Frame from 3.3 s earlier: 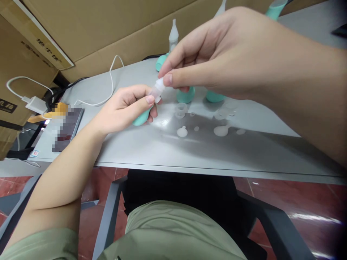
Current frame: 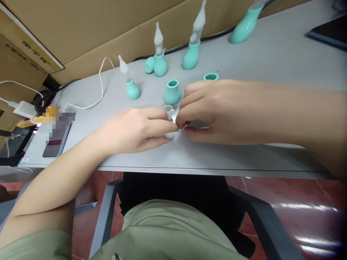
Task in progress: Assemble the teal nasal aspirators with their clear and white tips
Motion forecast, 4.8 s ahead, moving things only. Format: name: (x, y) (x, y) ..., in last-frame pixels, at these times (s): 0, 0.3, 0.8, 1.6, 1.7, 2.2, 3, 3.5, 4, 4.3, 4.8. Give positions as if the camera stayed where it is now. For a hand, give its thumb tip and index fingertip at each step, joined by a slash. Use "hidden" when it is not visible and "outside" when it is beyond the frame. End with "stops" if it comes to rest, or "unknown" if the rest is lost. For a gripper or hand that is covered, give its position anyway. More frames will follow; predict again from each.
medium white nozzle tip: (170, 134) (167, 129) (167, 104) (167, 101) (166, 101) (167, 102) (170, 111) (170, 114) (164, 115) (165, 131) (165, 132)
small white valve insert: hidden (181, 116) (177, 101) (174, 98) (174, 99) (175, 101) hidden hidden hidden hidden hidden
left hand: (167, 139)/(174, 135) (164, 131)/(161, 133) (172, 115)/(154, 113) (170, 112)/(155, 113) (171, 113)/(155, 113) (168, 115)/(159, 105) (169, 121)/(169, 115) (169, 123)/(170, 118) (159, 119)/(172, 116) (159, 132)/(167, 134) (159, 114)/(169, 112)

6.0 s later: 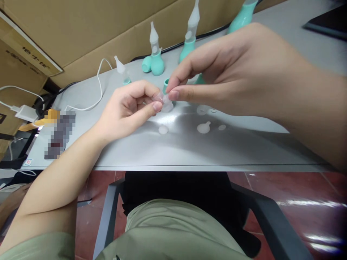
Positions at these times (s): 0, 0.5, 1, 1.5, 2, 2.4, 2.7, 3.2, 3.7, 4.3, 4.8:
medium teal bulb: (166, 86) (166, 86) (166, 86) (166, 86) (166, 86) (166, 86) (166, 86) (166, 86) (166, 86) (168, 94) (169, 99)
medium clear chamber: (164, 103) (164, 103) (164, 103) (166, 105) (166, 108) (166, 108) (165, 101) (166, 95) (170, 91) (177, 84) (175, 84)
tiny translucent valve plug: (166, 97) (165, 97) (166, 97) (165, 101) (166, 105) (166, 105) (166, 98) hidden hidden hidden hidden
left hand: (163, 105)/(163, 107) (164, 106)/(162, 106) (167, 108)/(162, 108) (171, 109)/(162, 107) (171, 112)/(164, 109) (172, 111)/(163, 112) (166, 109)/(161, 106) (167, 96)/(155, 77) (171, 113)/(172, 89) (166, 106)/(171, 83) (169, 106)/(175, 96)
right hand: (168, 91)/(167, 97) (172, 88)/(165, 96) (171, 92)/(167, 100) (168, 98)/(168, 100) (166, 106)/(166, 103) (169, 105)/(167, 104) (170, 96)/(168, 98) (160, 100)/(156, 93) (169, 98)/(178, 84) (174, 74)/(178, 79) (175, 79)/(177, 80)

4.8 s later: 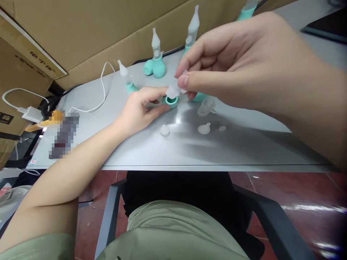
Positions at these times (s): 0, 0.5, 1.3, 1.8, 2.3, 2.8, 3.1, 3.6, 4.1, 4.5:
medium teal bulb: (170, 101) (162, 106) (159, 112) (157, 115) (155, 115) (152, 113) (153, 115) (143, 113) (143, 116) (144, 117)
medium clear chamber: (176, 87) (176, 79) (173, 90) (171, 98) (170, 100) (167, 101) (169, 99) (158, 96) (157, 100) (154, 98)
medium white nozzle tip: (165, 131) (165, 131) (165, 131) (165, 131) (165, 131) (165, 131) (165, 131) (165, 131) (170, 113) (173, 86)
left hand: (170, 108)/(176, 98) (170, 103)/(171, 92) (172, 106)/(170, 110) (174, 116)/(171, 115) (174, 112)/(167, 115) (174, 110)/(164, 113) (168, 108)/(166, 114) (159, 99)/(159, 103) (155, 104)/(155, 108) (166, 100)/(162, 110)
right hand: (176, 82)/(178, 83) (176, 72)/(168, 72) unknown

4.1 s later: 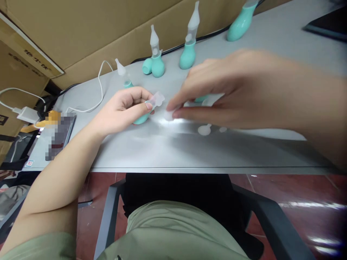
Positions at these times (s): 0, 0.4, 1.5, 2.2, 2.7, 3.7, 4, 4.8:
medium teal bulb: (141, 116) (142, 118) (146, 126) (144, 118) (146, 121) (161, 82) (161, 85) (165, 79)
medium clear chamber: (156, 100) (153, 98) (163, 106) (163, 111) (163, 114) (159, 60) (158, 67) (161, 67)
medium white nozzle tip: (169, 114) (173, 86) (171, 99) (168, 107) (168, 111) (157, 41) (155, 56) (159, 55)
left hand: (153, 105)/(154, 109) (165, 101)/(161, 111) (173, 111)/(163, 121) (164, 118)/(153, 128) (163, 120)/(151, 131) (178, 57)/(158, 58) (162, 71)/(157, 53) (207, 118)/(216, 111)
right hand: (173, 110)/(167, 117) (177, 80)/(169, 83) (173, 96)/(167, 98) (171, 102)/(174, 109) (173, 107)/(178, 113) (205, 43)/(190, 56) (202, 48)/(187, 56) (236, 113)/(236, 104)

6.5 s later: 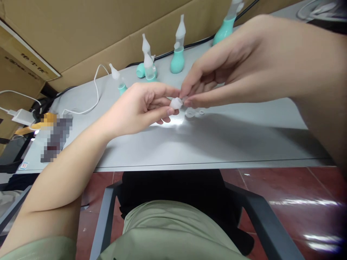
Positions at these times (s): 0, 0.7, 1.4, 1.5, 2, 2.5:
large white nozzle tip: (176, 104) (173, 95) (174, 98) stops
white valve insert: (183, 101) (178, 92) (180, 98) stops
left hand: (172, 112)/(184, 104) (184, 103)/(176, 97) (182, 105)/(176, 99) (181, 103)/(177, 97) (177, 103)/(176, 98) (173, 103)/(175, 100)
right hand: (182, 101)/(181, 100) (173, 91)/(179, 92) (175, 99)/(180, 95) (176, 98)/(182, 93) stops

